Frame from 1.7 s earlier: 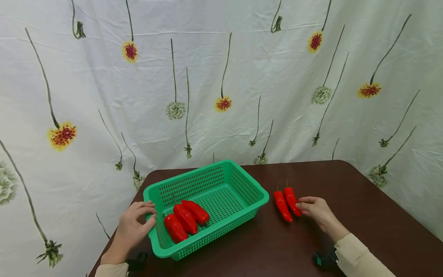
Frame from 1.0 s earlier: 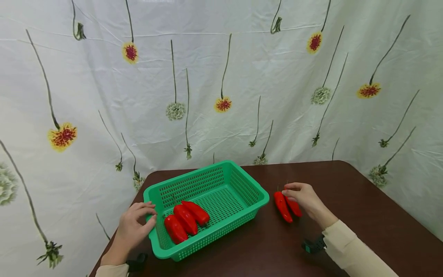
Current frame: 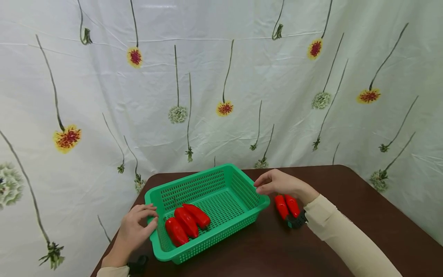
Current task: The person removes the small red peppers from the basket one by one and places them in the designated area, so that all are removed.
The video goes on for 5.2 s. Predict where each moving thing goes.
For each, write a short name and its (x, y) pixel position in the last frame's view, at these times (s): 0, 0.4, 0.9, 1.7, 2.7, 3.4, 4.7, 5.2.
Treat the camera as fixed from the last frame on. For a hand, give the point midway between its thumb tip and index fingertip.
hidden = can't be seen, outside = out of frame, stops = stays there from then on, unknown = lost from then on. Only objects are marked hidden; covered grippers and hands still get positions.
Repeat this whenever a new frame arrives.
right hand: (247, 188) (239, 185) (222, 180) (208, 187) (202, 198) (196, 202) (193, 210) (194, 213)

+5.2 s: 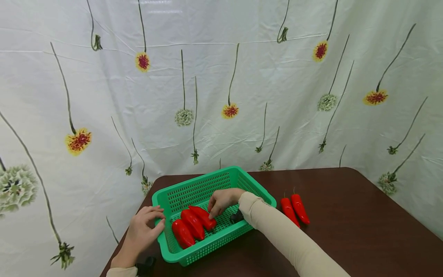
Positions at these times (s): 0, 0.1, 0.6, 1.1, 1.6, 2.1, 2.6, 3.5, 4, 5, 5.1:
red pepper: (204, 218) (204, 218) (203, 218) (202, 218) (202, 218) (203, 218) (205, 217) (201, 211) (198, 207) (193, 195) (195, 193)
right hand: (200, 214) (200, 215) (201, 220) (203, 222) (203, 223) (207, 222) (208, 221) (205, 216) (202, 212) (196, 202) (197, 199)

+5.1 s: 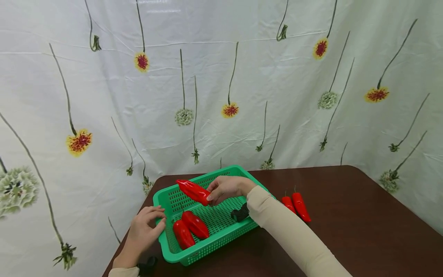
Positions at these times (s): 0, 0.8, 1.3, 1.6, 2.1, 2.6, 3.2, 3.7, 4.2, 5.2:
red pepper: (196, 192) (199, 183) (201, 180) (204, 180) (209, 182) (213, 185) (219, 185) (230, 183) (244, 175) (269, 171)
right hand: (198, 199) (201, 192) (203, 191) (206, 191) (210, 193) (212, 196) (218, 196) (229, 193) (240, 187) (265, 182)

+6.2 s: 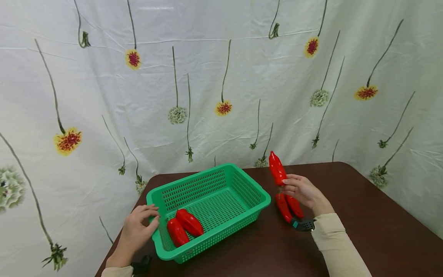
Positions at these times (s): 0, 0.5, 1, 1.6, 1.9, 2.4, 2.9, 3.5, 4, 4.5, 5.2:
red pepper: (278, 169) (283, 171) (288, 175) (295, 178) (299, 182) (302, 187) (303, 192) (305, 195) (304, 198) stops
right hand: (274, 178) (280, 180) (284, 183) (292, 186) (296, 189) (298, 197) (298, 202) (299, 204) (298, 206) stops

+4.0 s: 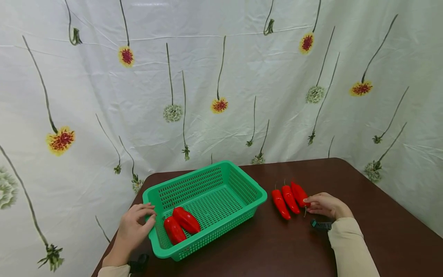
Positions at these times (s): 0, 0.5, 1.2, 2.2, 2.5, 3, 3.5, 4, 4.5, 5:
right hand: (295, 202) (295, 204) (296, 205) (298, 204) (298, 203) (300, 199) (295, 194) (282, 193) (271, 192) (262, 192)

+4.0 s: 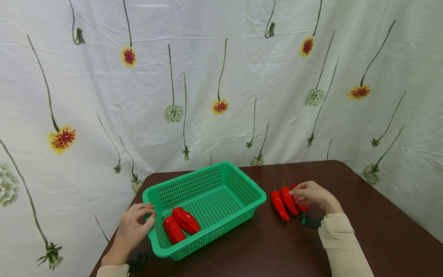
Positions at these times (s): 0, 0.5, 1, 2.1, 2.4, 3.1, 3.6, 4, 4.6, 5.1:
right hand: (282, 194) (270, 193) (261, 192) (248, 193) (242, 191) (230, 188) (223, 189) (217, 188) (205, 191) (198, 196)

